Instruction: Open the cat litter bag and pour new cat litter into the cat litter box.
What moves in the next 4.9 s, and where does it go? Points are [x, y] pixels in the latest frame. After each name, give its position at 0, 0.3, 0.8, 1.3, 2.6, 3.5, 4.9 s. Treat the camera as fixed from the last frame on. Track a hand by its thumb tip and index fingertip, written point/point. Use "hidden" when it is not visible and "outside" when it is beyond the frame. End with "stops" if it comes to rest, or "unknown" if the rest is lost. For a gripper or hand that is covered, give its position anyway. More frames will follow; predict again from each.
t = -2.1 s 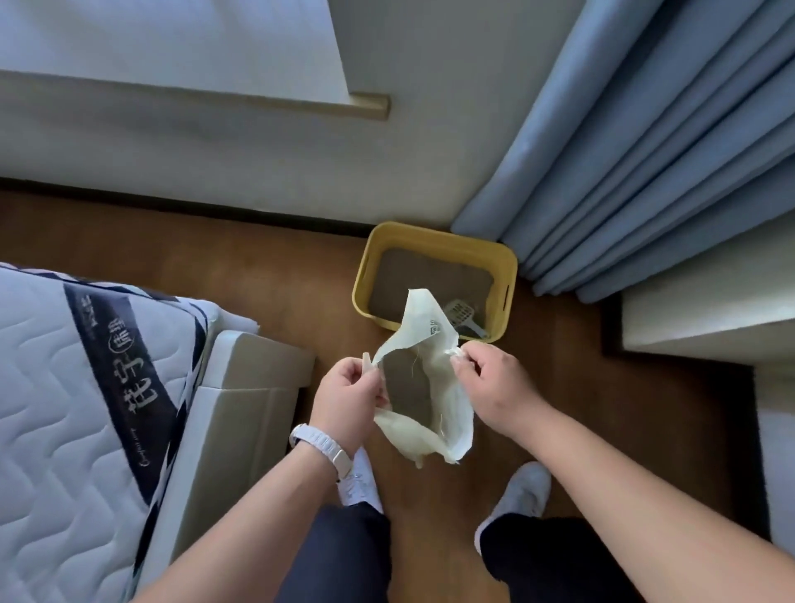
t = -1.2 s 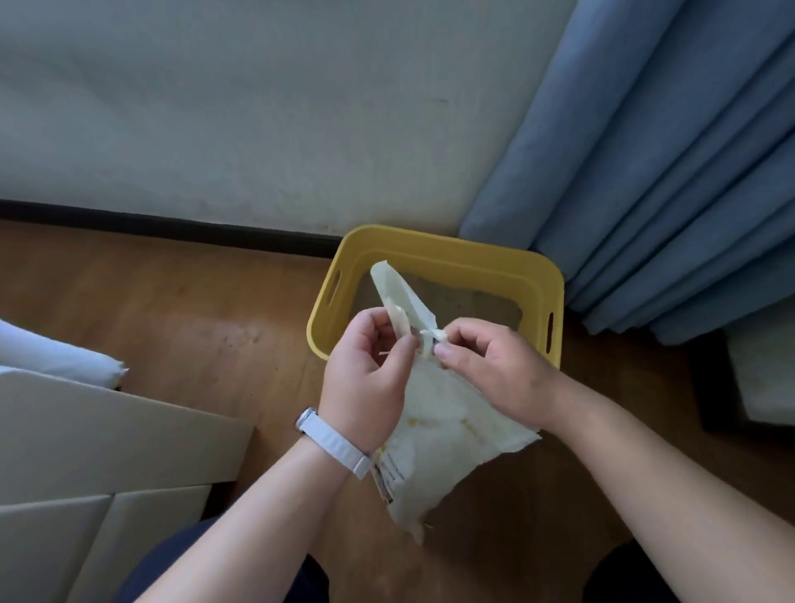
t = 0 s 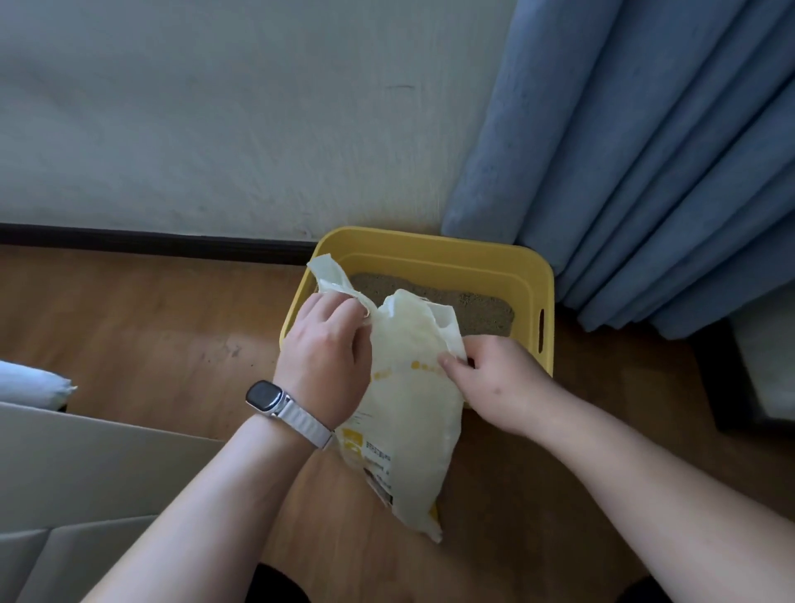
cream and yellow cat litter bag: [400, 404] [400, 423] [387, 424] [364, 420] [389, 414] [394, 392] [430, 372]
left hand: [349, 325]/[353, 336] [425, 357]/[381, 338] [366, 368]/[366, 336] [317, 356]/[336, 350] [389, 367]/[385, 369] [369, 326]/[350, 325] [429, 298]/[399, 319]
right hand: [439, 352]/[444, 378] [421, 356]/[412, 362] [388, 403]/[401, 345] [391, 429]/[393, 418] [387, 366]/[404, 362] [478, 357]/[501, 374] [486, 403]/[489, 323]

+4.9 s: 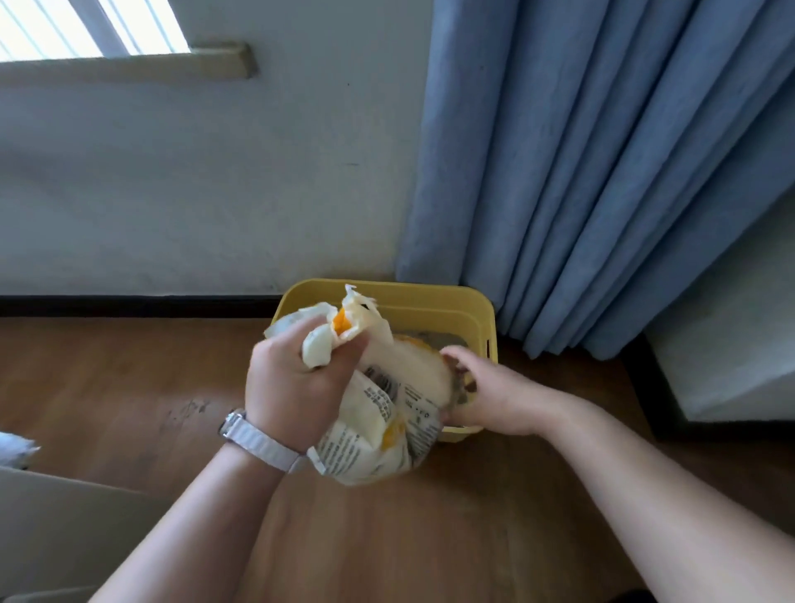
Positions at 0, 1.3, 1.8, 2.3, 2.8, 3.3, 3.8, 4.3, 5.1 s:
cream and yellow cat litter bag: [375, 395] [422, 328] [438, 303] [457, 305] [460, 293] stops
left hand: [363, 329]/[343, 350] [362, 273]/[334, 285] [350, 301]/[338, 297] [360, 300]/[356, 315] [367, 292]/[363, 308] [363, 294]/[360, 304] [363, 300]/[358, 317] [366, 305]/[364, 316] [371, 317]/[371, 324]
right hand: [428, 421]/[431, 353] [494, 331]/[494, 307] [532, 303]/[538, 283] [549, 295]/[554, 276] [558, 286]/[563, 271] [559, 276]/[561, 262] [560, 268]/[562, 256] [556, 262]/[557, 249] [553, 260]/[556, 250]

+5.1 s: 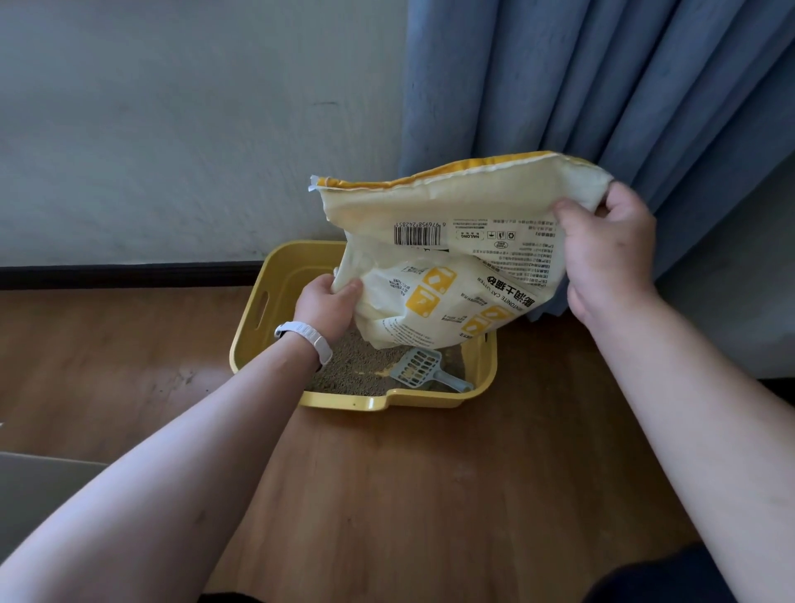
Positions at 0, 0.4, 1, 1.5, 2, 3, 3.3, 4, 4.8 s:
cream and yellow cat litter bag: [453, 249] [454, 249] [463, 249] [465, 243] [466, 236] [397, 237] [402, 237] [504, 245] [444, 278]
left hand: [356, 277]/[356, 285] [360, 281]/[360, 290] [366, 285]/[369, 292] [372, 282]/[376, 288] [374, 280]/[378, 286] [316, 290]/[321, 296] [320, 289]/[325, 294] [399, 274]/[401, 280] [339, 249]/[341, 260]
right hand: [559, 203]/[563, 189] [563, 204]/[566, 187] [568, 200]/[575, 189] [573, 192]/[582, 181] [577, 184]/[586, 173] [477, 180]/[481, 167] [484, 180]/[491, 168] [625, 204]/[642, 192] [561, 294]/[555, 278]

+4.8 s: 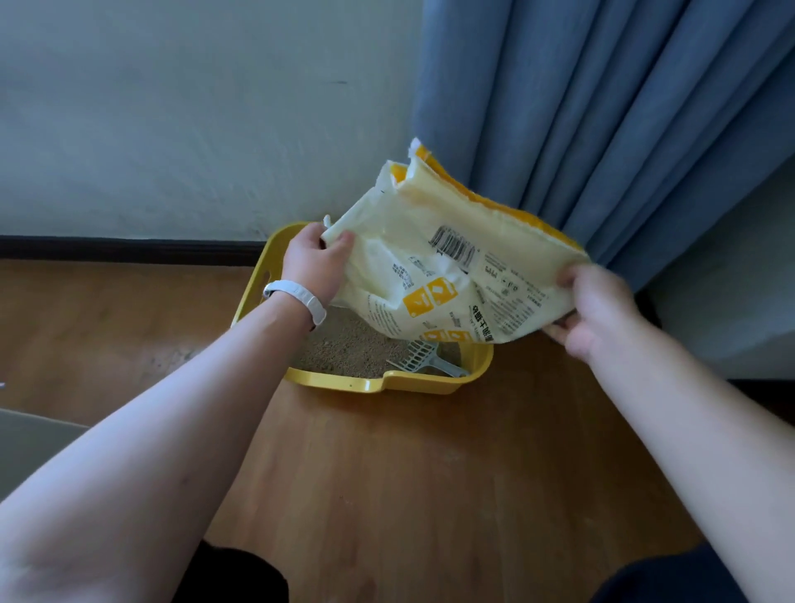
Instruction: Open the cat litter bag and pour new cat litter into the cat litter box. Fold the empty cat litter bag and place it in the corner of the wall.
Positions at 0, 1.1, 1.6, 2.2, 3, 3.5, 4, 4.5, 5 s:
cream and yellow cat litter bag: [447, 261] [377, 327] [386, 365] [391, 370] [416, 367] [425, 358] [409, 325] [310, 289] [196, 244]
left hand: [345, 228]/[346, 239] [335, 225]/[311, 233] [366, 272]/[340, 265] [317, 224]/[307, 241] [351, 238]/[309, 241] [342, 245]/[294, 208] [285, 224]/[281, 229] [118, 177]/[99, 182] outside
right hand: [561, 281]/[556, 265] [372, 254]/[372, 240] [399, 330]/[398, 322] [387, 331]/[395, 293] [431, 235]/[440, 265] [485, 245]/[475, 251] [493, 219]/[488, 214] [381, 169]/[378, 161] outside/[193, 6]

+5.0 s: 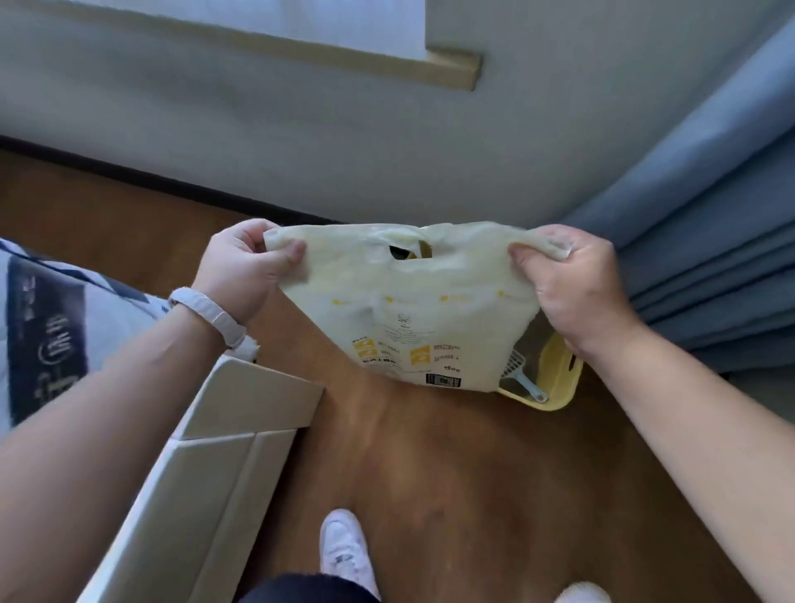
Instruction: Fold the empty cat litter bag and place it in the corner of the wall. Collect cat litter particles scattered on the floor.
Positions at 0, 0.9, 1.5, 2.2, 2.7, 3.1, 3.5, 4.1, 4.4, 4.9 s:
cream and yellow cat litter bag: [412, 305] [346, 261] [328, 258] [349, 249] [343, 253] [328, 236] stops
left hand: [304, 242]/[296, 248] [119, 105]/[112, 106] [161, 126]/[164, 131] [238, 128]/[241, 132] [237, 121]/[230, 112] [231, 155]/[232, 134] [184, 221]/[191, 187] [201, 352]/[223, 316] [262, 427]/[273, 373] [396, 564]/[390, 490]
right hand: [512, 242]/[509, 251] [332, 107]/[328, 123] [317, 120]/[315, 132] [353, 151]/[355, 162] [337, 144]/[345, 140] [319, 158]/[330, 148] [274, 224]/[301, 207] [332, 380]/[369, 348] [392, 463]/[424, 419] outside/[575, 563]

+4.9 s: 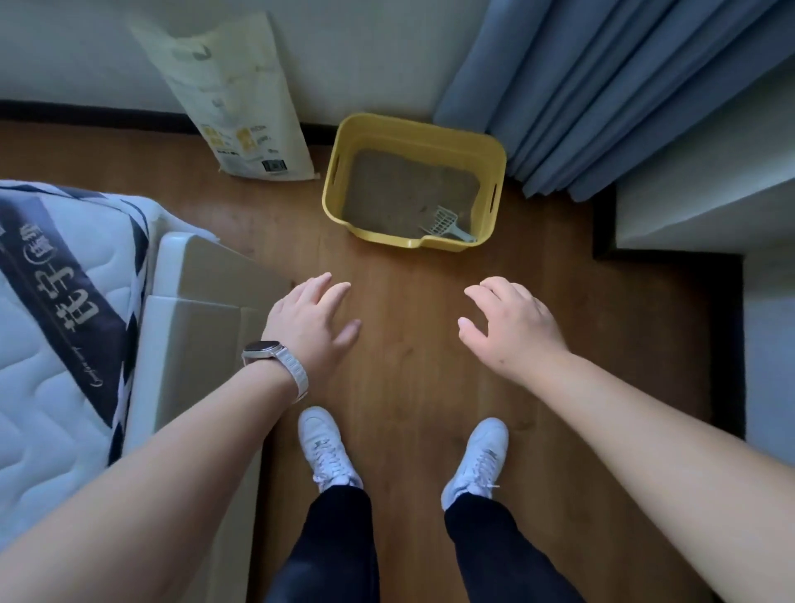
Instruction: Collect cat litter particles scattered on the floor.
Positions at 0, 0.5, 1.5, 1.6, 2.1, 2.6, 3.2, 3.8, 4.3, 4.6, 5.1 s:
left hand: [355, 320]/[344, 283] [381, 335]/[376, 314] [393, 326]/[386, 301] [395, 329]/[387, 302] [399, 341]/[401, 311] [382, 322]/[379, 305] [364, 301]/[376, 301] [362, 301]/[378, 302] [364, 302]/[379, 304] stops
right hand: [463, 318]/[470, 293] [443, 336]/[446, 318] [424, 329]/[423, 309] [420, 333]/[417, 312] [413, 346]/[406, 320] [405, 328]/[401, 302] [405, 317]/[403, 304] [395, 315]/[397, 312] [395, 312]/[399, 312] stops

